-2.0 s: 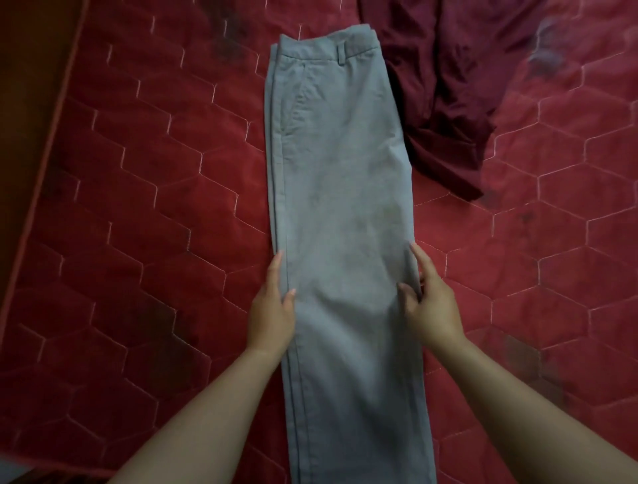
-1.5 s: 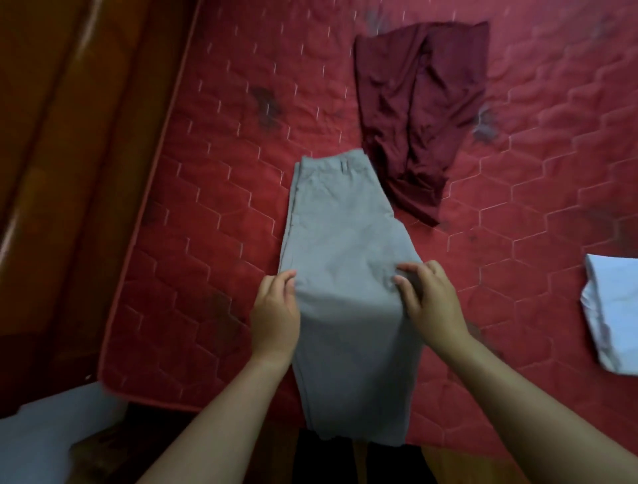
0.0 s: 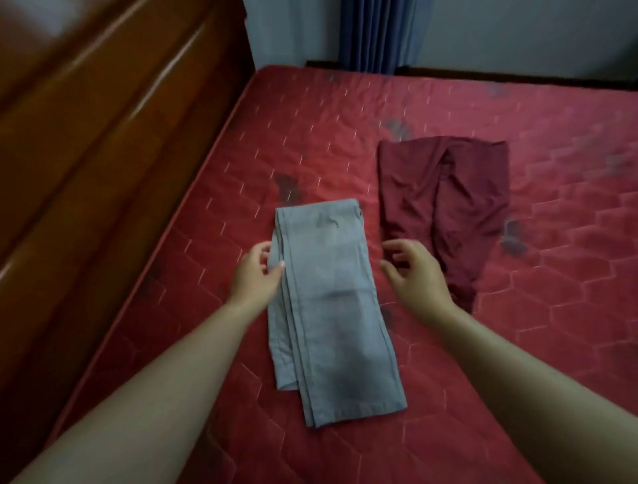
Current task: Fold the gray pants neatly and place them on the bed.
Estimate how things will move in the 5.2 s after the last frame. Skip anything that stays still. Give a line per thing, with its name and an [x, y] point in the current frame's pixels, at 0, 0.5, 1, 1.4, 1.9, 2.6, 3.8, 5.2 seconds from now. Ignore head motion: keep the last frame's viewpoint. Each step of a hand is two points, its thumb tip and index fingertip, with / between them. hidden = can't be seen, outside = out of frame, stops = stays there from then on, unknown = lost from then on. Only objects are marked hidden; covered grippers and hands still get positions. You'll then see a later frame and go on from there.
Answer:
gray pants: [334, 309] [334, 309] [330, 305] [325, 301] [329, 332] [342, 413] [333, 365] [331, 354]
left hand: [281, 264]/[270, 245] [298, 310]/[276, 299] [300, 318]/[289, 315] [287, 313]/[274, 305] [293, 362]/[276, 344] [295, 356]/[280, 343] [326, 325]/[320, 298] [312, 268]/[302, 249]
right hand: [381, 262]/[383, 246] [360, 312]/[374, 290] [368, 316]/[378, 302] [354, 310]/[366, 295] [360, 356]/[377, 328] [368, 356]/[390, 332] [333, 319]/[335, 296] [348, 335]/[358, 312]

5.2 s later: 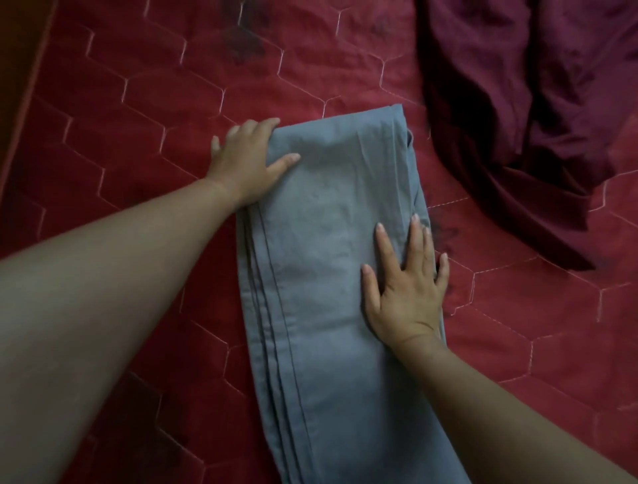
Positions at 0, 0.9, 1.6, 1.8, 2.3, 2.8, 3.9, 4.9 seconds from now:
gray pants: [339, 294] [367, 427] [380, 463] [378, 456] [378, 456] [374, 453] hidden hidden
left hand: [295, 153]/[274, 118] outside outside/[260, 483] outside [347, 408]/[330, 365] [329, 417]/[270, 385] unknown
right hand: [366, 265]/[383, 225] [426, 418]/[437, 348] outside/[509, 439] outside/[498, 451] [400, 409]/[409, 357] [402, 421]/[442, 362] unknown

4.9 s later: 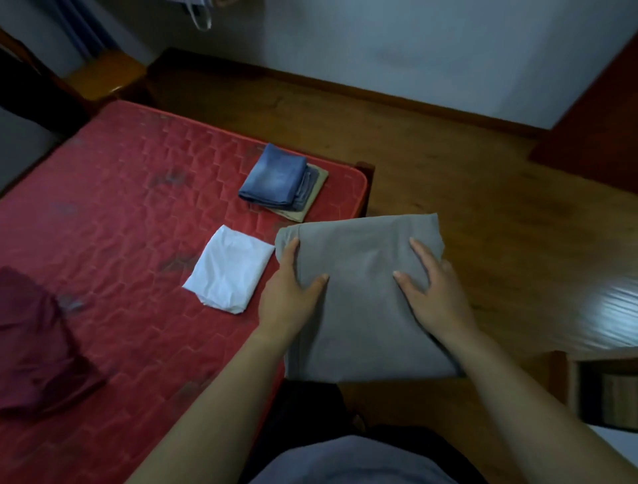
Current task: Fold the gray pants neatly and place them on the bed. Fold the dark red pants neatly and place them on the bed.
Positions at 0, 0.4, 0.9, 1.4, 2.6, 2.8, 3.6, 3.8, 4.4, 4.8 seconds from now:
gray pants: [364, 297] [345, 183] [290, 135] [280, 141] [270, 172] [270, 172] [270, 172] [270, 172] hidden hidden
left hand: [325, 271]/[293, 234] [309, 157]/[282, 129] [255, 125]/[225, 104] [254, 134]/[225, 130] [254, 140]/[234, 144] [252, 129]/[227, 129] [314, 251]/[276, 294] [332, 332]/[296, 394] outside outside
right hand: [395, 268]/[412, 233] [366, 148]/[376, 124] [298, 94]/[296, 75] [278, 109]/[267, 98] [260, 122]/[249, 120] [256, 111]/[241, 110] [292, 235]/[247, 240] [307, 304]/[252, 323] outside outside

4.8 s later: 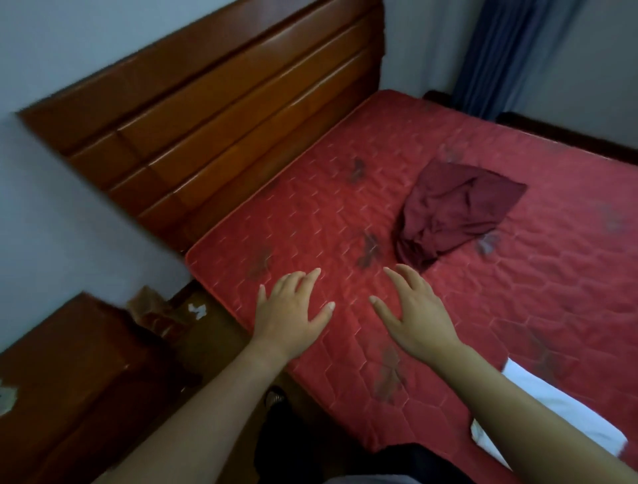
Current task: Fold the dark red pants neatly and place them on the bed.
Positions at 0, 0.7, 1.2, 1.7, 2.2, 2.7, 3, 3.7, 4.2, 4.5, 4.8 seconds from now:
dark red garment: [454, 208] [454, 208] [454, 208] [440, 218] [424, 239] [419, 251] [424, 251] [424, 255] [420, 260] stops
left hand: [332, 301]/[316, 265] [379, 237]/[383, 222] [395, 247]/[398, 234] [399, 254]/[399, 254] [374, 277]/[375, 276] [386, 266]/[389, 263] [378, 247]/[379, 247] [391, 269]/[394, 268] [372, 262]/[374, 261] [380, 265]/[383, 264] [370, 252]/[375, 250]
right hand: [371, 298]/[386, 267] [406, 250]/[424, 248] [415, 255]/[434, 251] [434, 267]/[433, 267] [407, 311]/[411, 309] [421, 291]/[427, 285] [458, 306]/[462, 301] [421, 302]/[422, 300] [430, 308]/[436, 303] [411, 294]/[424, 289] [430, 303]/[432, 300]

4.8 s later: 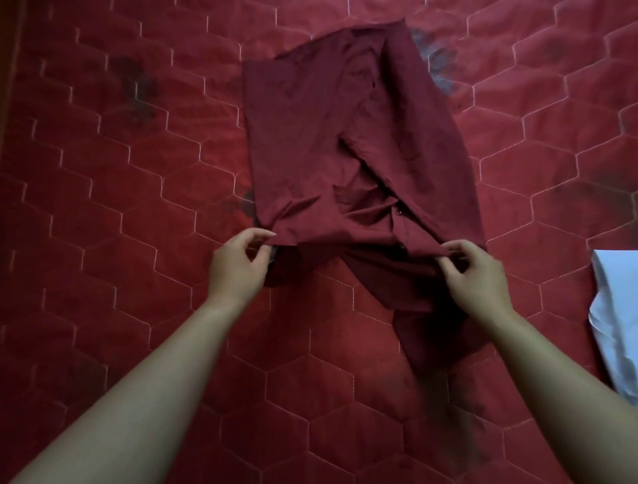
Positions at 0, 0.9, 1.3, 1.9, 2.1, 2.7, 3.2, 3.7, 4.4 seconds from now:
dark red garment: [364, 190] [363, 190] [367, 190] [364, 193] [376, 175] [361, 196] [361, 196] [364, 211] [353, 222]
left hand: [270, 246]/[277, 235] [272, 269]/[261, 257] [372, 278]/[359, 254] [295, 220]/[294, 221] [319, 126]/[316, 118] [328, 237]/[295, 221] [215, 247]/[200, 231] [305, 298]/[281, 283] [236, 290]/[229, 278]
right hand: [436, 258]/[436, 251] [396, 254]/[399, 227] [412, 256]/[415, 234] [426, 240]/[419, 231] [461, 156]/[461, 138] [416, 259]/[426, 232] [284, 221]/[289, 189] [356, 181]/[361, 177] [326, 200]/[323, 175]

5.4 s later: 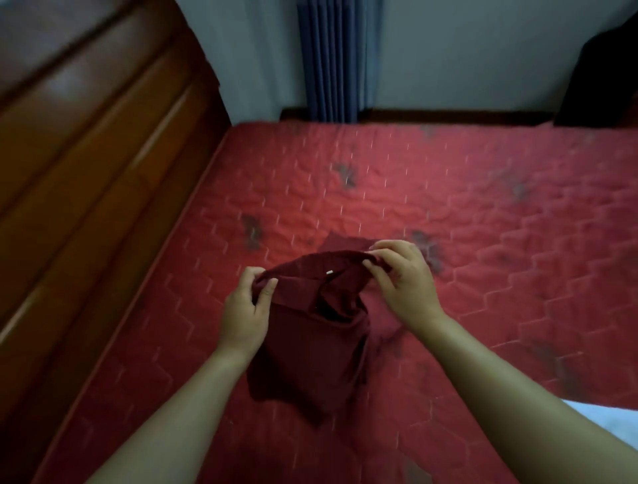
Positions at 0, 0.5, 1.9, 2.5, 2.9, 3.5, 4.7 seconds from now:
dark red garment: [317, 324] [329, 247] [454, 306] [450, 359] [518, 356] [585, 405] outside

